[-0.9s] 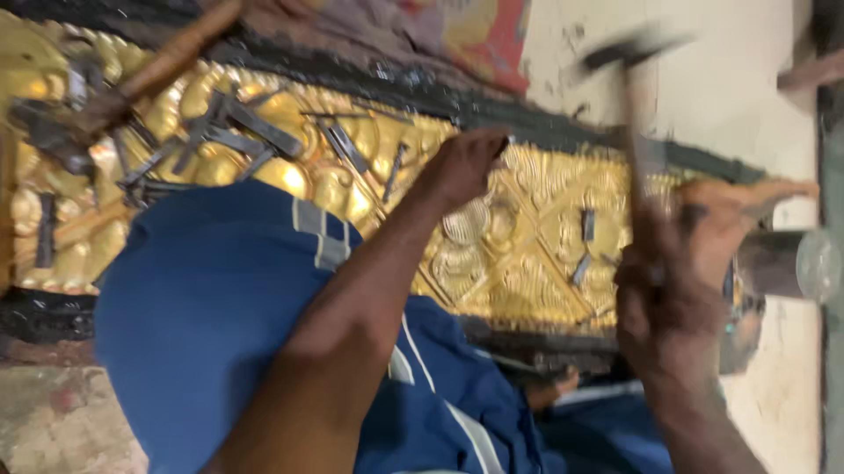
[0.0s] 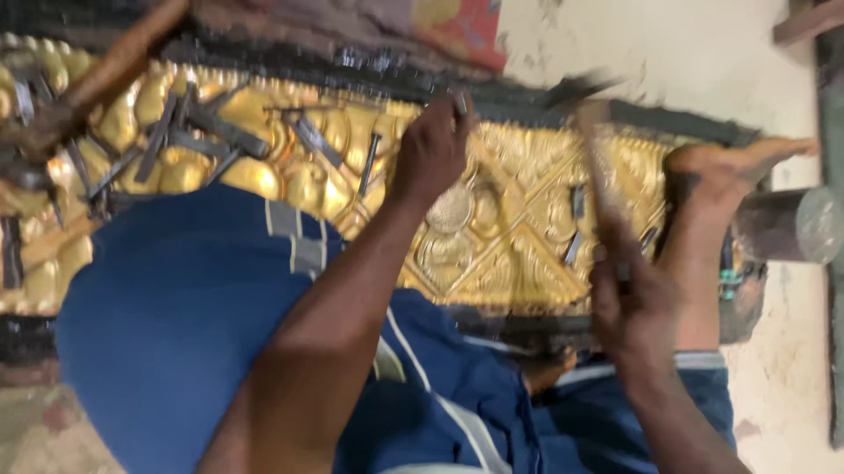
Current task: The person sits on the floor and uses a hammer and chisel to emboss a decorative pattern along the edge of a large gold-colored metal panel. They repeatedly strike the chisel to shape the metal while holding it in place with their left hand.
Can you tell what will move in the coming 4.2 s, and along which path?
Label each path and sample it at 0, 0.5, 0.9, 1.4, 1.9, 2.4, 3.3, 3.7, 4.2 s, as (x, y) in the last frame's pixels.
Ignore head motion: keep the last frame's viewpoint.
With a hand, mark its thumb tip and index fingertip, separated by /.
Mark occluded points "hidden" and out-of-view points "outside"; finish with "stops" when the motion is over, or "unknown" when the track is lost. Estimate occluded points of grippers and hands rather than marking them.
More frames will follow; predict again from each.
small wooden-handled hammer: (604, 191) (637, 162) (538, 160) (585, 158) (571, 163) (557, 168) (583, 228) (526, 242) (497, 236)
small steel chisel: (460, 108) (460, 117) (460, 122) (469, 122) (472, 118) (471, 129) (468, 80) (467, 120) (466, 162)
left hand: (472, 118)/(461, 99) (469, 132)/(461, 121) (465, 134)/(464, 121) (461, 134)/(470, 113) (456, 136)/(472, 111) (461, 133)/(487, 104) (462, 115)/(475, 70) (486, 160)/(486, 160) (5, 57)/outside
right hand: (598, 255)/(619, 210) (641, 250)/(671, 201) (597, 235)/(598, 186) (597, 229)/(609, 160) (598, 233)/(601, 188) (586, 254)/(601, 204) (559, 288)/(578, 258) (510, 294)/(526, 267) (510, 276)/(523, 261)

